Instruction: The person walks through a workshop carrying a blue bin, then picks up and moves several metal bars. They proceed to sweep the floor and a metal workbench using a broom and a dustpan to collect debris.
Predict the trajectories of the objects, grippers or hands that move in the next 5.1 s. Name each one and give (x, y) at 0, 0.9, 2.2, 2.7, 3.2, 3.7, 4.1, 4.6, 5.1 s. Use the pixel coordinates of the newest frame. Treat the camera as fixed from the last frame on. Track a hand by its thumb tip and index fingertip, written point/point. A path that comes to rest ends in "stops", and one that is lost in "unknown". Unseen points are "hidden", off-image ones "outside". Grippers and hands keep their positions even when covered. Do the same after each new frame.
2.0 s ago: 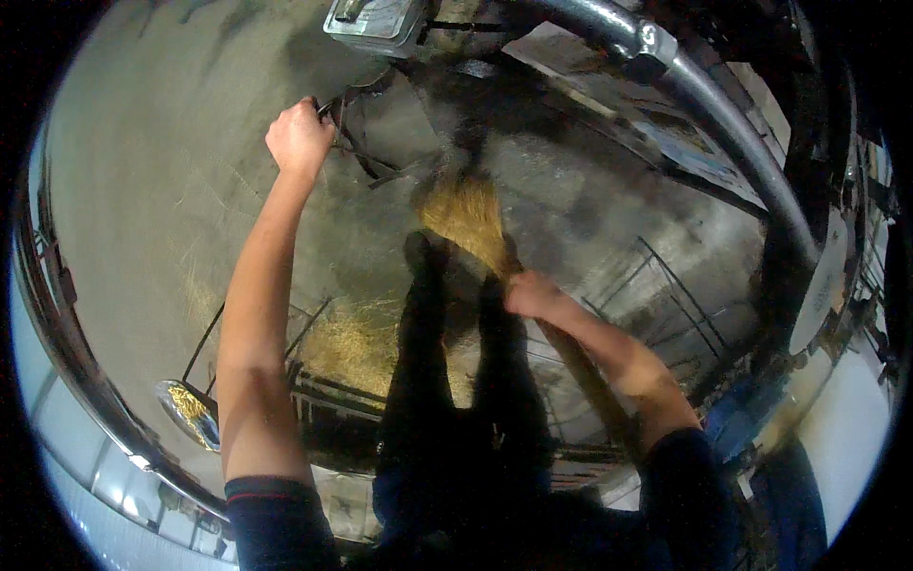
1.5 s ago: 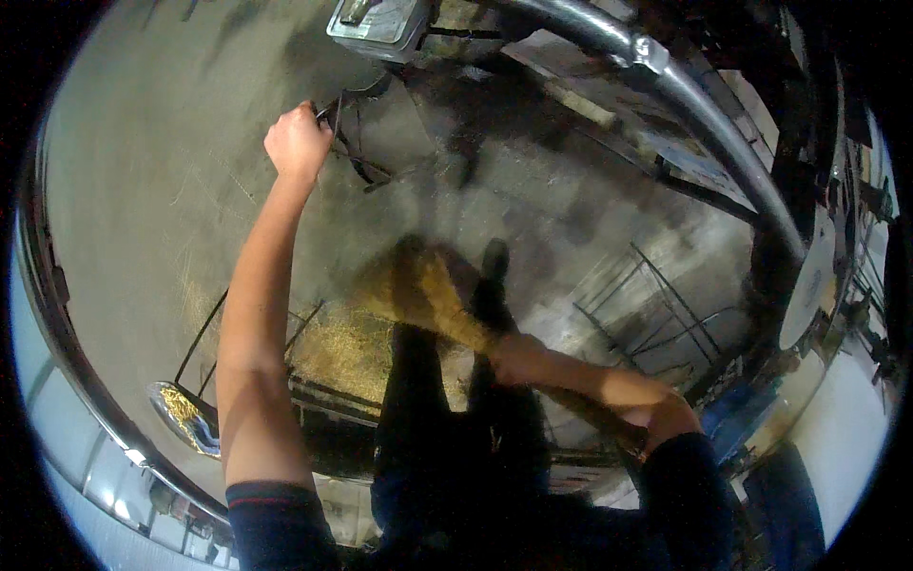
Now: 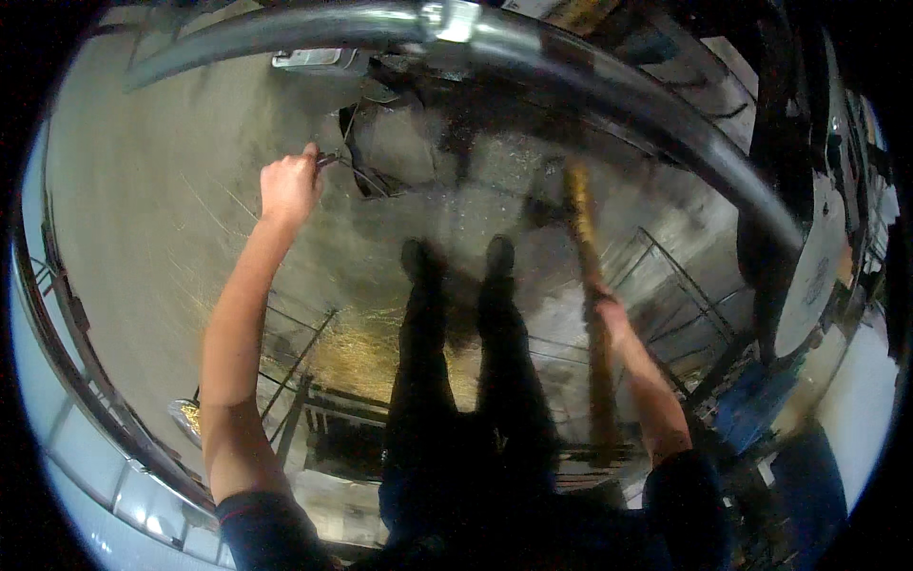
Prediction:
straw broom: (592, 278) (464, 270) (509, 242) (446, 237) (485, 199) (503, 185) (487, 216) (478, 185) (412, 180)
dark long-handled metal dustpan: (388, 146) hidden (372, 142) (369, 137) (354, 129) (337, 146) (330, 152) (357, 122) (329, 151)
left hand: (309, 169)/(307, 159) (380, 152)/(378, 131) (315, 171)/(312, 165) (310, 158)/(310, 152) (303, 155)/(299, 147) (286, 189)/(281, 181) (281, 151)/(280, 145) (308, 100)/(303, 96) (287, 117)/(288, 112)
right hand: (594, 298)/(591, 280) (465, 226)/(467, 212) (522, 272)/(520, 240) (439, 248)/(443, 239) (477, 219)/(477, 215) (504, 206)/(494, 179) (501, 242)/(493, 202) (459, 184)/(463, 186) (396, 197)/(403, 187)

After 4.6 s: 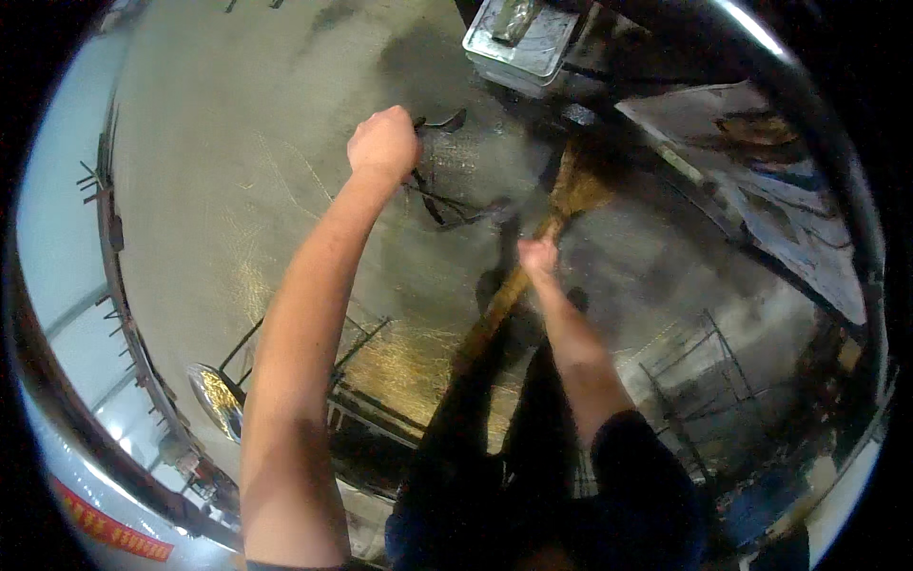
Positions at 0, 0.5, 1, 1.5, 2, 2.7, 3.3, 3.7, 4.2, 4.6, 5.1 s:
straw broom: (542, 240) (483, 231) (534, 249) (532, 219) (538, 233) (626, 339) (586, 240) (495, 165) (570, 263) (535, 295) (533, 308)
dark long-handled metal dustpan: (454, 171) (418, 197) (415, 208) (422, 196) (416, 205) (422, 210) (444, 291) (421, 292) (428, 308) (412, 306) (402, 295)
left hand: (402, 139)/(395, 133) (377, 153)/(375, 147) (377, 161)/(374, 161) (378, 151)/(378, 152) (365, 171)/(366, 173) (336, 328)/(332, 321) (398, 334)/(392, 343) (393, 316)/(383, 323) (395, 309)/(383, 316) (382, 333)/(376, 332) (375, 327)/(369, 323)
right hand: (524, 237)/(527, 239) (466, 247)/(472, 236) (535, 275)/(534, 237) (527, 228)/(521, 213) (542, 251)/(530, 225) (633, 374)/(639, 335) (594, 260)/(582, 231) (492, 173)/(490, 178) (591, 282)/(565, 251) (546, 309)/(529, 290) (553, 324)/(546, 325)

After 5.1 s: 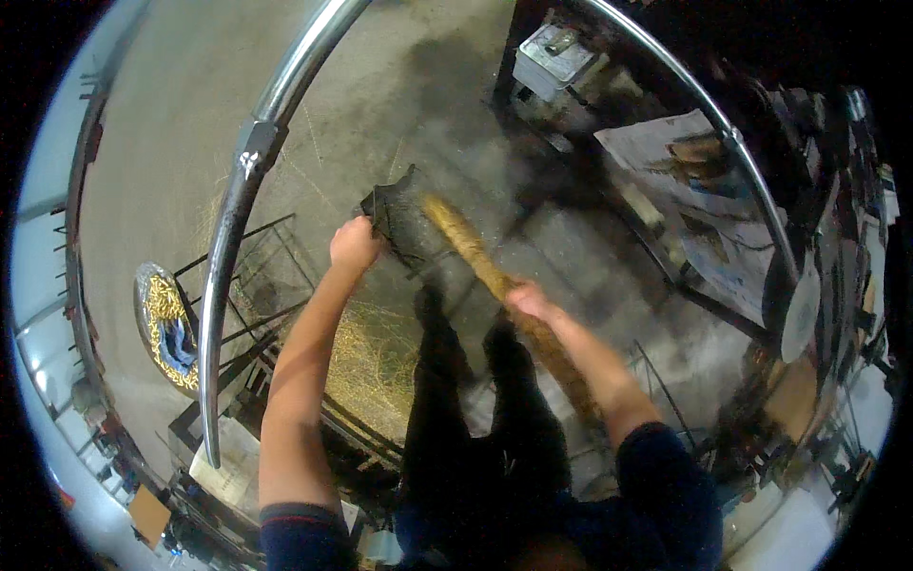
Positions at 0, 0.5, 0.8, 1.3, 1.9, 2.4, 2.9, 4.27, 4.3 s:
straw broom: (499, 284) (541, 374) (544, 371) (600, 441) (688, 421) (726, 373) (750, 306) (724, 323) (720, 333)
dark long-handled metal dustpan: (404, 221) (443, 247) (431, 251) (538, 301) (616, 291) (646, 284) hidden hidden hidden
left hand: (371, 239)/(365, 235) (367, 249)/(354, 257) (334, 270)/(319, 276) (452, 266)/(431, 277) (571, 251)/(551, 255) (597, 279)/(584, 283) (525, 272)/(510, 277) (631, 284)/(622, 292) (635, 287)/(626, 295)
right hand: (512, 303)/(506, 302) (542, 394)/(543, 378) (542, 387)/(536, 381) (593, 458)/(595, 436) (685, 434)/(690, 415) (721, 376)/(727, 373) (739, 313)/(745, 305) (718, 341)/(718, 336) (712, 351)/(713, 345)

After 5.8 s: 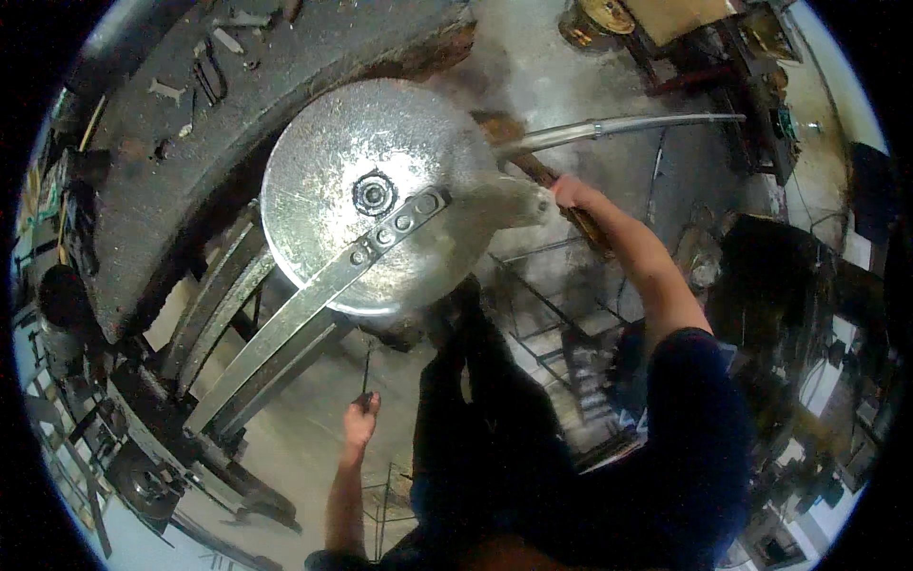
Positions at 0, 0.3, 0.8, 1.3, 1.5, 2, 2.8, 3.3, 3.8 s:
straw broom: (541, 174) (543, 230) (567, 210) (561, 226) (531, 229) (550, 225) (530, 295) (506, 332) (511, 341)
dark long-handled metal dustpan: (388, 335) (372, 344) (391, 315) (400, 300) (409, 294) (396, 309) (389, 313) (388, 318) (387, 321)
left hand: (374, 397)/(372, 399) (383, 376)/(378, 379) (397, 324)/(387, 334) (429, 322)/(418, 336) (436, 318)/(423, 331) (441, 325)/(431, 334) (441, 328)/(432, 336) (433, 334)/(428, 340) (426, 344)/(423, 347)
right hand: (550, 197)/(554, 198) (560, 262)/(563, 260) (561, 235)/(561, 234) (581, 246)/(586, 249) (544, 262)/(546, 260) (553, 245)/(553, 249) (538, 323)/(539, 327) (527, 362)/(523, 352) (531, 366)/(526, 351)

